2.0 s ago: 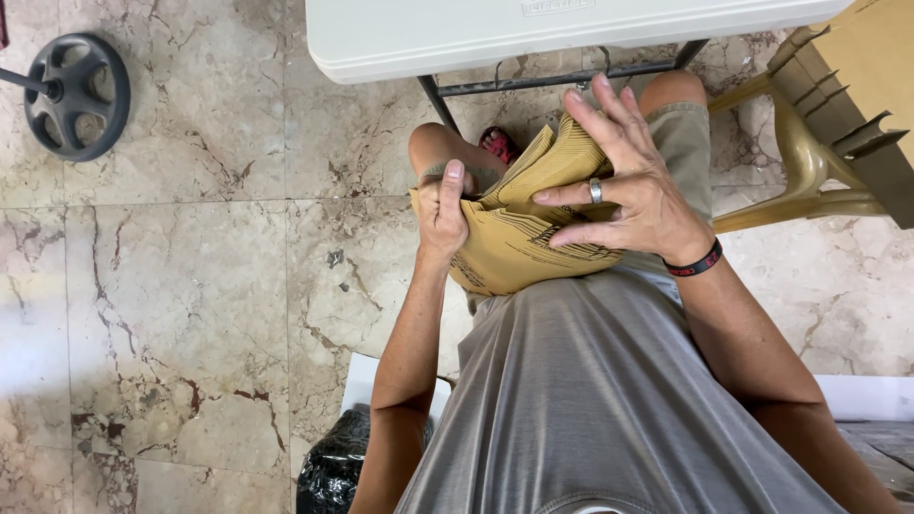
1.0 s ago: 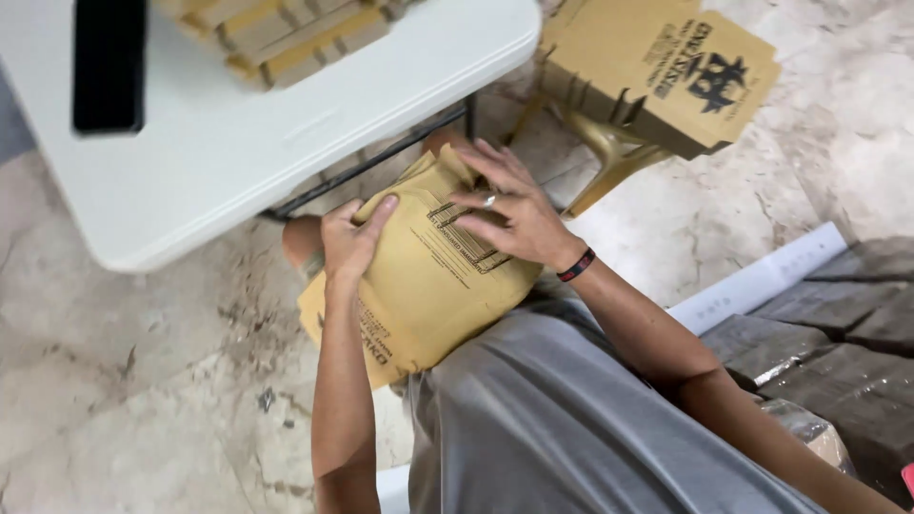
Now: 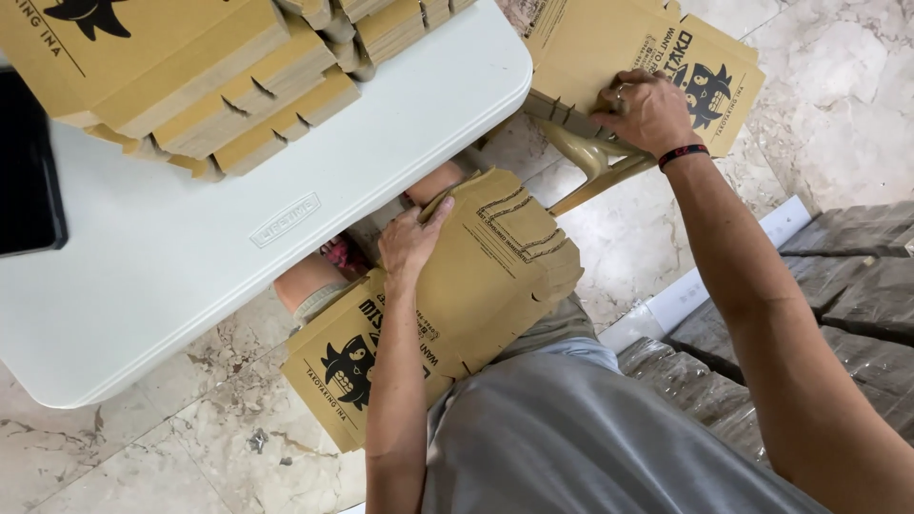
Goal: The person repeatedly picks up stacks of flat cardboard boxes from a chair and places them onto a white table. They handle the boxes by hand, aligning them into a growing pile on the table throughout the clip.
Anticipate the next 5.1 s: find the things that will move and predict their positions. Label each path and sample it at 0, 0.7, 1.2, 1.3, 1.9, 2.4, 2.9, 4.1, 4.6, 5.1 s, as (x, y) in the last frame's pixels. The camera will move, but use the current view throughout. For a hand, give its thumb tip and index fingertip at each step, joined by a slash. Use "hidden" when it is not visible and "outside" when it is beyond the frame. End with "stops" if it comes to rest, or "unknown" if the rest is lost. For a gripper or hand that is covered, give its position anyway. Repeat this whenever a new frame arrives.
small batch of flat cardboard boxes: (640, 64) (642, 62) (644, 67) (642, 63) (646, 67) (644, 67) (642, 72) hidden hidden (814, 63)
left hand: (449, 199)/(432, 232) (451, 201)/(422, 209) (451, 200)/(433, 225) (450, 202)/(423, 210) (448, 200)/(418, 208) (449, 201)/(418, 209) (449, 200)/(421, 210) (448, 199)/(434, 219) (456, 198)/(423, 213) (457, 196)/(425, 212)
right hand: (593, 116)/(599, 99) (610, 113)/(574, 96) (604, 144)/(609, 93) (614, 154)/(620, 87) (645, 145)/(639, 95) (644, 141)/(641, 104) (652, 135)/(643, 104) unknown

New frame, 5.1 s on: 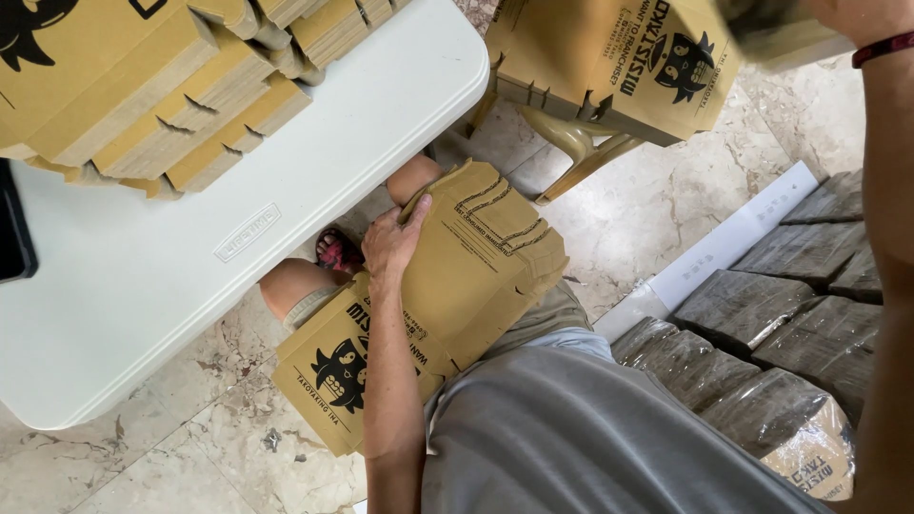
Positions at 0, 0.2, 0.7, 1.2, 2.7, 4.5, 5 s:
bundle of flat printed cardboard boxes: (426, 303) (425, 303) (424, 305) (423, 305) (398, 331) (417, 289) (410, 293)
small batch of flat cardboard boxes: (785, 31) (741, 34) (646, 40) (645, 43) (727, 118) hidden hidden
left hand: (431, 195)/(404, 212) (432, 195)/(404, 212) (424, 198)/(416, 225) (423, 200)/(415, 225) (517, 296)/(480, 219) (351, 362)/(313, 358) (336, 424)/(316, 411)
right hand: (775, 17)/outside (728, 46)/(666, 14) (648, 97)/(615, 84) (628, 128)/(637, 78) (802, 78)/(786, 45) unknown

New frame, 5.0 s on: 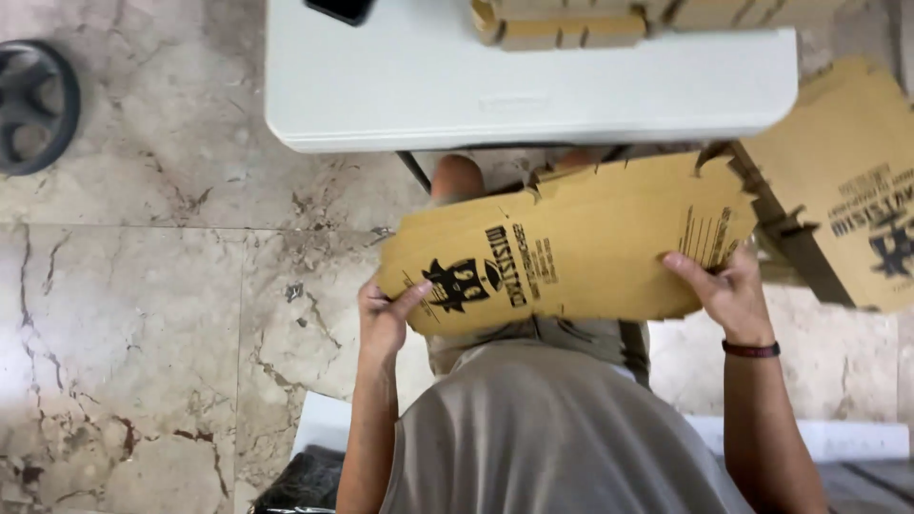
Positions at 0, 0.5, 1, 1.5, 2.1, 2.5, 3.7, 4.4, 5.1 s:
bundle of flat printed cardboard boxes: (564, 240) (571, 265) (571, 255) (568, 252) (572, 267) (579, 241) (717, 18) outside outside
left hand: (430, 291)/(420, 272) (443, 272)/(414, 218) (437, 267)/(423, 224) (553, 306)/(536, 202) (578, 266)/(579, 253) (591, 261)/(581, 230) (443, 132)/(432, 67) outside outside
right hand: (665, 266)/(668, 248) (687, 293)/(711, 249) (710, 275)/(734, 236) (711, 267)/(717, 253) (705, 276)/(698, 265) (708, 272)/(706, 268) outside outside outside

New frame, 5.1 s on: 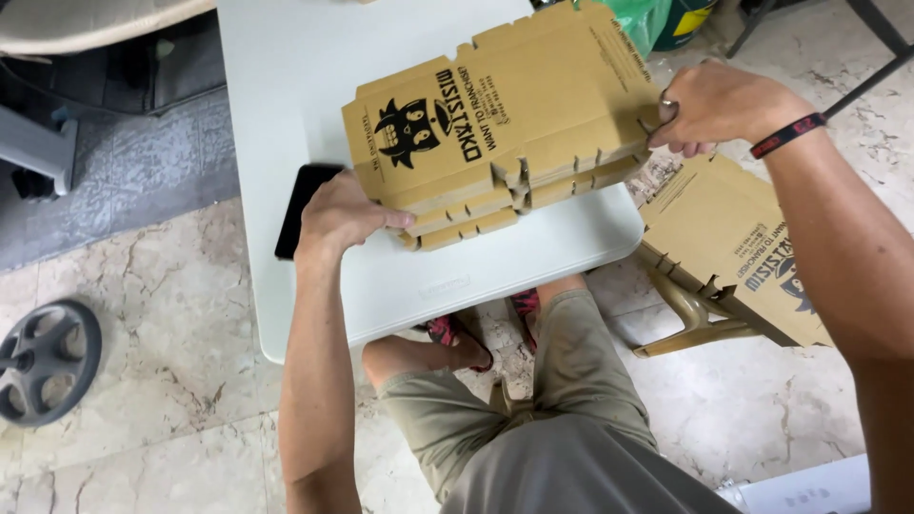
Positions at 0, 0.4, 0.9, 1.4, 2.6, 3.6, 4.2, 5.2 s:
bundle of flat printed cardboard boxes: (735, 243) (735, 243) (735, 243) (735, 243) (735, 243) (735, 243) (763, 246) (758, 245)
left hand: (412, 226)/(394, 206) (413, 228)/(376, 226) (411, 248)/(345, 188) (366, 306)/(361, 293) (409, 222)/(360, 182) (378, 283)/(370, 261) (381, 282)/(374, 265) (388, 276)/(380, 263)
right hand: (650, 146)/(680, 158) (661, 149)/(680, 156) (666, 157)/(696, 149) (694, 413)/(680, 432) (464, 232)/(450, 216) (781, 321)/(805, 323) (819, 294)/(844, 314) (815, 291)/(858, 309)

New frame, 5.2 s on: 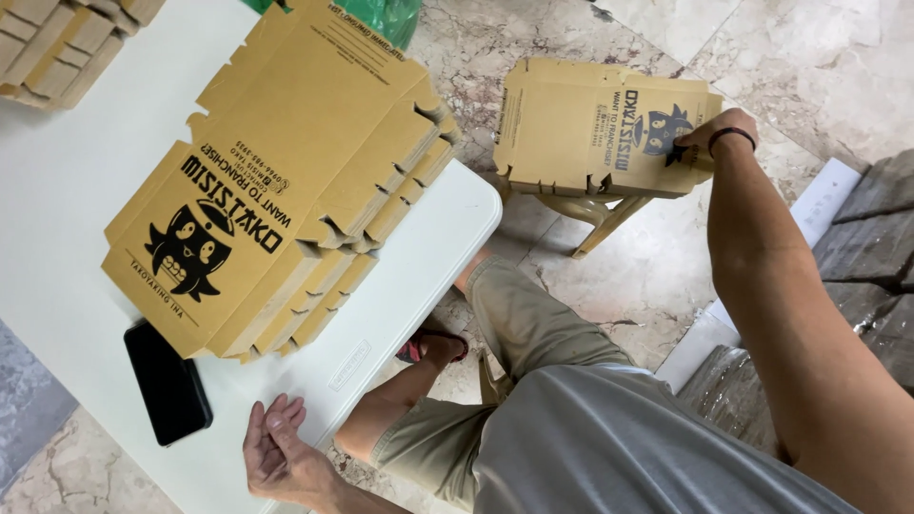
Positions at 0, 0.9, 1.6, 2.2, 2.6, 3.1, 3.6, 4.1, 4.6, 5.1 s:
bundle of flat printed cardboard boxes: (607, 128) (611, 129) (607, 133) (607, 132) (607, 130) (613, 131) (628, 114) (713, 203) (679, 271) (510, 329)
left hand: (271, 414)/(258, 404) (278, 415)/(263, 402) (280, 414)/(266, 400) (282, 418)/(266, 404) (282, 417)/(266, 404) (285, 418)/(268, 404) (290, 423)/(272, 409) (511, 317)/(500, 289) (486, 294)/(539, 278) (424, 440)/(421, 432)
right hand: (672, 142)/(712, 136) (687, 132)/(699, 130) (681, 140)/(708, 127) (675, 140)/(711, 136) (672, 138)/(715, 135) (687, 131)/(700, 128) (711, 99)/(712, 94) (822, 185)/(783, 190) (808, 270)/(757, 253) (627, 316)/(608, 299)

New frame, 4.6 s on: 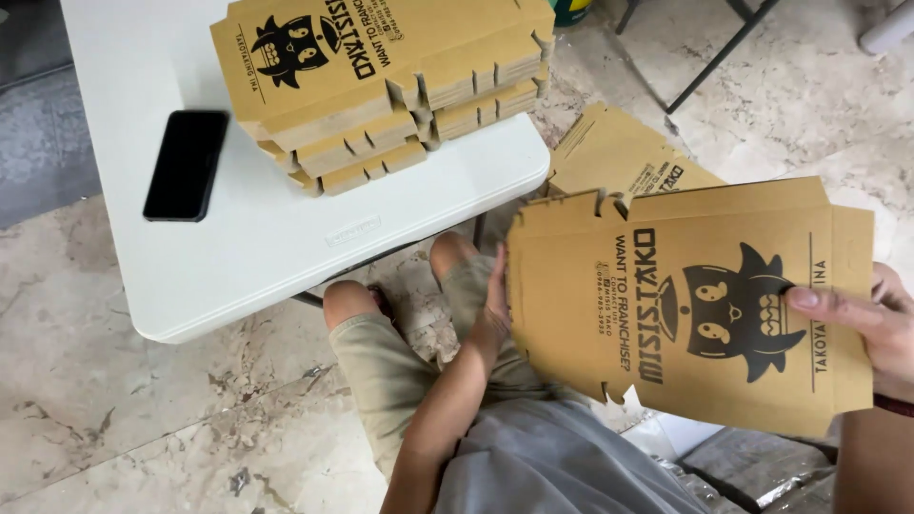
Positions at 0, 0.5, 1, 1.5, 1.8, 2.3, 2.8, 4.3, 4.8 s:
bundle of flat printed cardboard boxes: (678, 300) (507, 297) (456, 325) (458, 321) (447, 308) (430, 365) (438, 361) (434, 398) (412, 412)
left hand: (503, 247)/(554, 256) (385, 343)/(384, 339) (364, 392)/(328, 353) (377, 372)/(309, 331) (371, 371)/(355, 371) (349, 378)/(338, 387) (356, 384)/(361, 369) (366, 342)/(383, 380) (361, 342)/(370, 365)
right hand: (804, 292)/(762, 277) (625, 298)/(613, 281) (547, 293)/(541, 237) (544, 292)/(546, 268) (551, 299)/(565, 286) (474, 305)/(511, 298) (400, 292)/(437, 288) (383, 404)/(424, 357) (362, 399)/(396, 354)

